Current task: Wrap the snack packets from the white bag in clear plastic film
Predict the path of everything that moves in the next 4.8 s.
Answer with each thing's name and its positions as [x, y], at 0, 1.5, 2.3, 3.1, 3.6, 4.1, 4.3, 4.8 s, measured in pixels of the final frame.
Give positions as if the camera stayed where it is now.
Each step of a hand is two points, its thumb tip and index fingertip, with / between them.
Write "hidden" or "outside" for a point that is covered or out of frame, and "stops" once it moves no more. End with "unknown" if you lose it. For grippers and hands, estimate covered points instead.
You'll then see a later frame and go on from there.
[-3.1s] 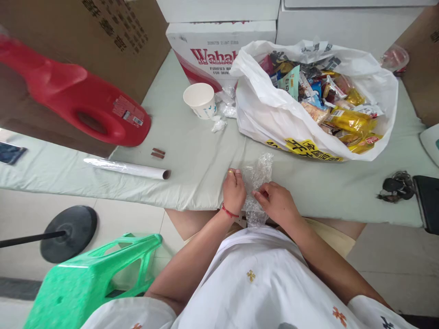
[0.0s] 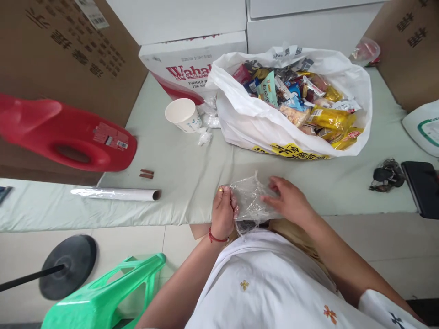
clear plastic film sheet: [251, 199] [252, 201] [248, 197] [241, 186] [236, 194] stops
left hand: [228, 184]/[230, 195] [235, 237]/[227, 232] [240, 190]/[245, 179] [234, 179]/[234, 165] stops
right hand: [265, 194]/[268, 187] [249, 163]/[253, 170] [232, 156]/[235, 159] [251, 171]/[252, 167] [238, 182]/[240, 184] [236, 183]/[236, 182] [244, 181]/[243, 185] [236, 177]/[236, 180]

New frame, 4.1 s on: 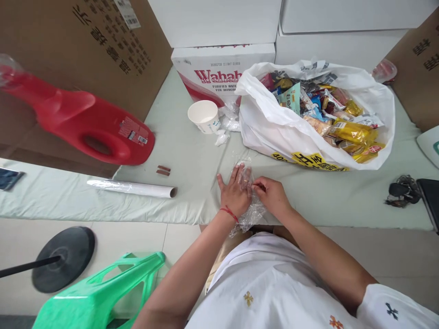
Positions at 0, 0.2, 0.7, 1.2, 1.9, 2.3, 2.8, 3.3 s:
clear plastic film sheet: [251, 199] [254, 197] [253, 199] [264, 190] [270, 192] [272, 196] [273, 194] [270, 193]
right hand: [254, 186]/[254, 185] [262, 185]/[261, 188] [255, 180]/[254, 183] [291, 176]/[294, 182] [301, 196]/[298, 198] [305, 217]/[307, 221] [247, 233]/[243, 233] unknown

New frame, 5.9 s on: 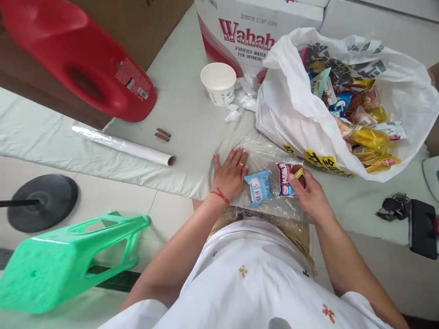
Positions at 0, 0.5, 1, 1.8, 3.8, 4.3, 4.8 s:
clear plastic film sheet: [268, 178] [274, 179] [277, 178] [276, 179] [276, 180] [275, 180] [271, 180]
maroon and white snack packet: [289, 178] [414, 142] [387, 123] [363, 105] stops
mint green snack packet: [320, 84] [320, 84] [320, 84] [314, 79] [356, 92] [338, 132] [315, 180]
right hand: [288, 175]/[287, 172] [421, 146]/[413, 137] [329, 114]/[331, 102] [311, 80]/[316, 81] [364, 73]/[374, 87] unknown

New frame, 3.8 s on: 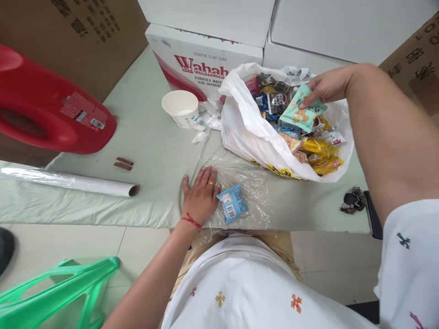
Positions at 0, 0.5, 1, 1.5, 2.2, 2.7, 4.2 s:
clear plastic film sheet: [248, 194] [247, 194] [244, 194] [238, 194] [241, 195] [240, 209] [244, 201]
light blue snack packet with barcode: [233, 203] [233, 203] [233, 203] [257, 202] [280, 202] [302, 202] [302, 202]
mint green snack packet: [303, 109] [292, 144] [278, 190] [294, 205] [291, 208] [247, 187] [297, 132]
stacked dark brown and blue snack packets: hidden hidden [271, 173] [286, 188] [301, 193] [227, 196] [234, 189]

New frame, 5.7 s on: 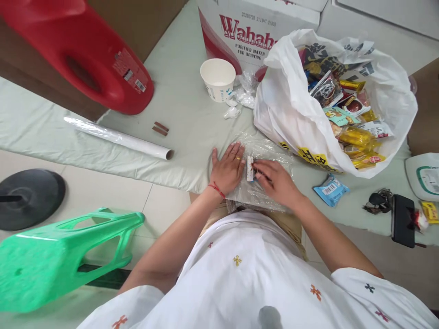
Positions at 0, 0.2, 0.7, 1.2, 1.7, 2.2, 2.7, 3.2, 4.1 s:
clear plastic film sheet: [259, 172] [264, 178] [257, 177] [252, 182] [269, 184] [257, 179] [248, 171] [246, 170] [270, 174]
stacked dark brown and blue snack packets: [257, 170] [261, 171] [255, 167] [260, 170] [266, 170] [266, 175] [256, 170] [259, 170] [273, 175]
left hand: [243, 160]/[246, 146] [246, 161]/[246, 146] [241, 165]/[236, 143] [222, 183]/[232, 184] [255, 174]/[265, 169] [252, 186]/[266, 183] [251, 183]/[243, 164] [231, 167]/[228, 164] [263, 173]/[266, 168]
right hand: [257, 173]/[250, 162] [260, 150]/[255, 136] [261, 166]/[253, 162] [269, 194]/[261, 184] [273, 209]/[268, 204] [277, 190]/[271, 192] [263, 161]/[263, 161] [268, 168]/[264, 161] [281, 166]/[280, 168]

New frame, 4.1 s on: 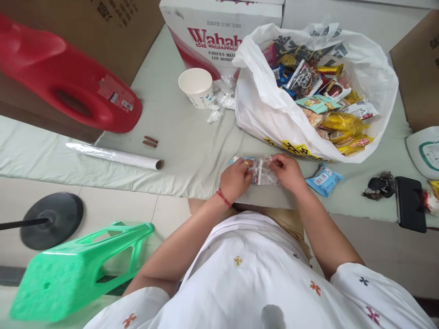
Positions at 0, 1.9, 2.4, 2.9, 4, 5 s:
folded strip of clear plastic film: [215, 116] [215, 116] [216, 110] [218, 132] [238, 168] [264, 190]
left hand: [251, 172]/[254, 166] [241, 184]/[243, 184] [218, 111]/[222, 110] [215, 108]/[214, 113] [214, 152]/[209, 161] [255, 174]/[252, 182]

